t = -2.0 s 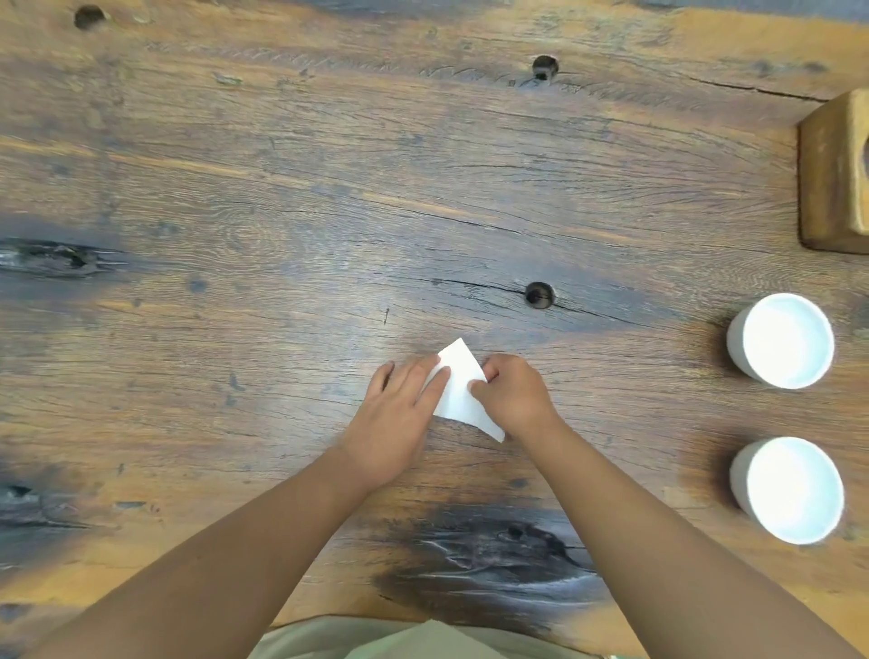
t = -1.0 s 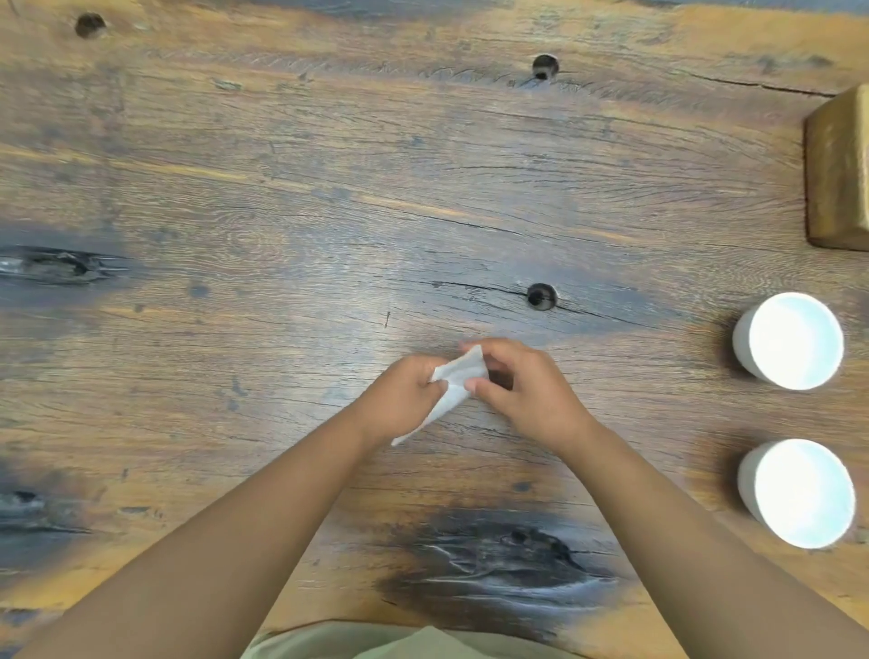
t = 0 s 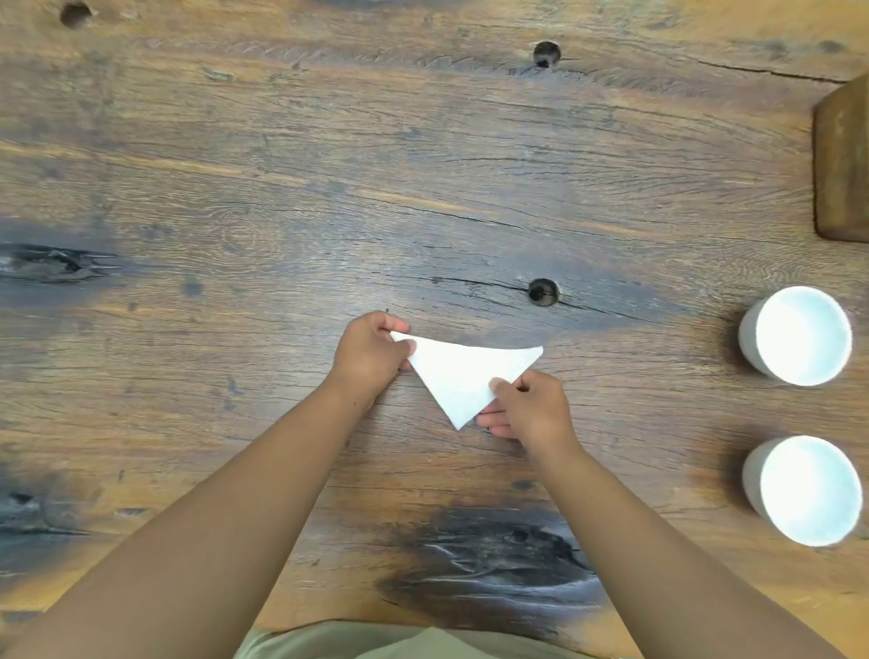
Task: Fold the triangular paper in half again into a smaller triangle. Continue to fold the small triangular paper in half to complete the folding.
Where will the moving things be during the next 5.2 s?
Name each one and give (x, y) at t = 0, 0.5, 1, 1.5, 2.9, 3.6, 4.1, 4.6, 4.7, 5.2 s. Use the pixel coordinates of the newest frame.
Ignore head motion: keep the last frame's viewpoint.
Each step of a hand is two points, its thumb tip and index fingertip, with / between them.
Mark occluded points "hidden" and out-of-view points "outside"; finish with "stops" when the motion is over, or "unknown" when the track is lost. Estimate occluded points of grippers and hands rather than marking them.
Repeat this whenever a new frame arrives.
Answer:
white folded triangular paper: (463, 375) (451, 365) (450, 361) (459, 349) (467, 349) (452, 377) (447, 369) (448, 366) (449, 366) (451, 353)
left hand: (407, 345)/(407, 333) (408, 321)/(421, 304) (454, 295)/(467, 276) (427, 329)/(449, 310) (450, 390)/(452, 346) (414, 395)/(428, 354) (399, 393)/(424, 353) (401, 392)/(427, 353) (400, 394)/(426, 352) (402, 405)/(420, 359)
right hand: (496, 384)/(498, 397) (505, 380)/(498, 368) (457, 459)/(446, 411) (444, 431)/(422, 397) (483, 322)/(476, 309) (447, 399)/(443, 356) (437, 439)/(431, 384) (444, 430)/(439, 380) (444, 430)/(439, 380) (442, 400)/(433, 346)

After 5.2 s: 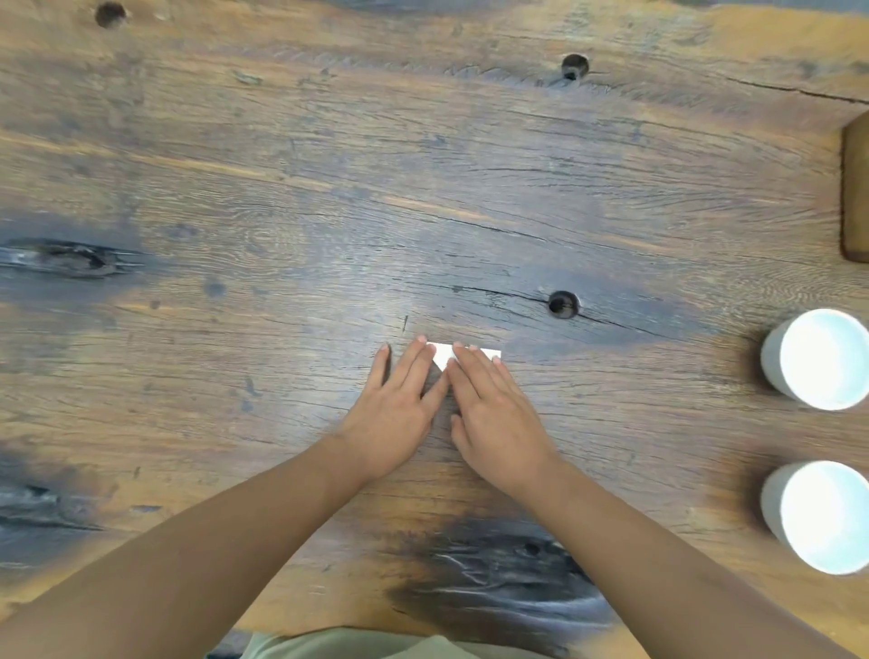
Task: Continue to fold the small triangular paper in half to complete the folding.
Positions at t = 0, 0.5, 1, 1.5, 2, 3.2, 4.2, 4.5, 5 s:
white folded triangular paper: (470, 363) (476, 360) (482, 359) (476, 370) (474, 356) (441, 348) (452, 365) stops
left hand: (418, 413)/(438, 368) (431, 411)/(442, 357) (439, 404)/(448, 355) (427, 398)/(441, 347) (413, 406)/(426, 352) (438, 454)/(439, 393) (419, 403)/(425, 356) stops
right hand: (460, 410)/(452, 356) (451, 414)/(443, 353) (442, 411)/(442, 349) (489, 407)/(496, 352) (435, 400)/(427, 339) (475, 424)/(471, 362) (447, 407)/(430, 347) (461, 409)/(444, 348) (496, 403)/(496, 343)

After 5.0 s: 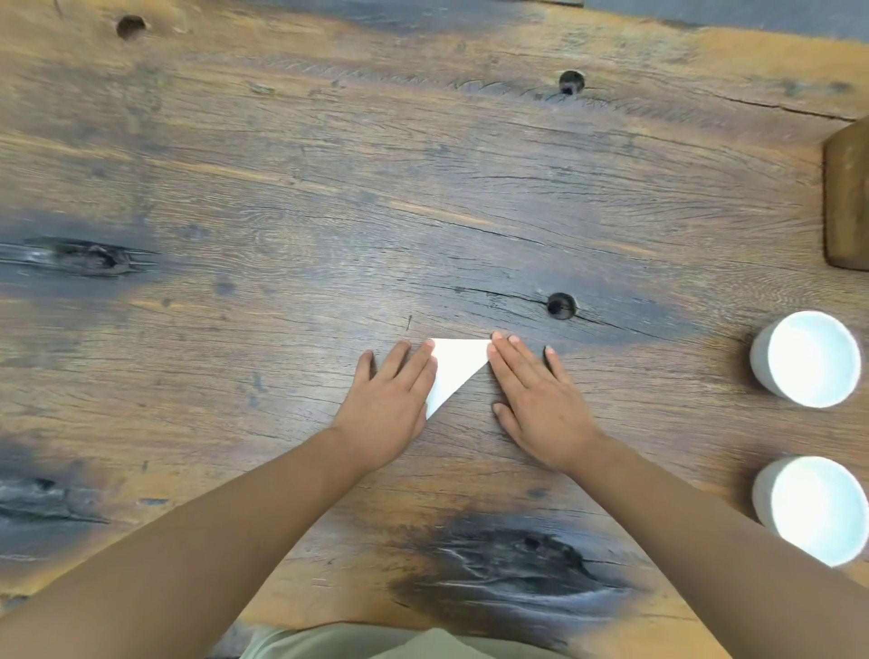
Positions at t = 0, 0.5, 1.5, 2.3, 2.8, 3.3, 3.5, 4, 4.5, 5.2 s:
white folded triangular paper: (451, 365) (454, 362) (449, 357) (452, 356) (452, 356) (453, 355) (452, 361) (449, 385) (481, 398) hidden
left hand: (424, 401)/(428, 355) (421, 405)/(429, 355) (402, 466)/(418, 409) (411, 467)/(418, 406) (410, 456)/(420, 409) (433, 366)/(414, 353) (432, 371)/(415, 353) (438, 390)/(432, 374) (461, 390)/(457, 387) unknown
right hand: (496, 399)/(496, 342) (446, 405)/(439, 350) (485, 396)/(498, 341) (482, 431)/(467, 379) (504, 394)/(496, 350) (468, 350)/(483, 326) (466, 360)/(485, 334) (472, 385)/(478, 376) (488, 403)/(501, 402) unknown

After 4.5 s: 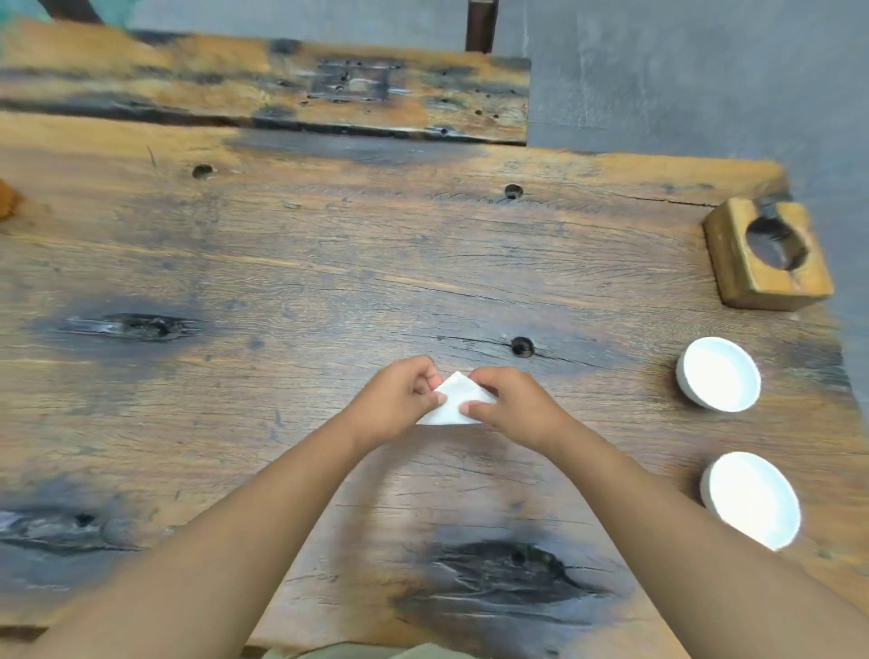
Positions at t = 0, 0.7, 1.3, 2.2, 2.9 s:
white folded triangular paper: (456, 402) (597, 100) hidden hidden (691, 408)
left hand: (441, 397)/(437, 392) (531, 132)/(523, 139) unknown
right hand: (462, 407)/(472, 406) (657, 100)/(671, 119) unknown

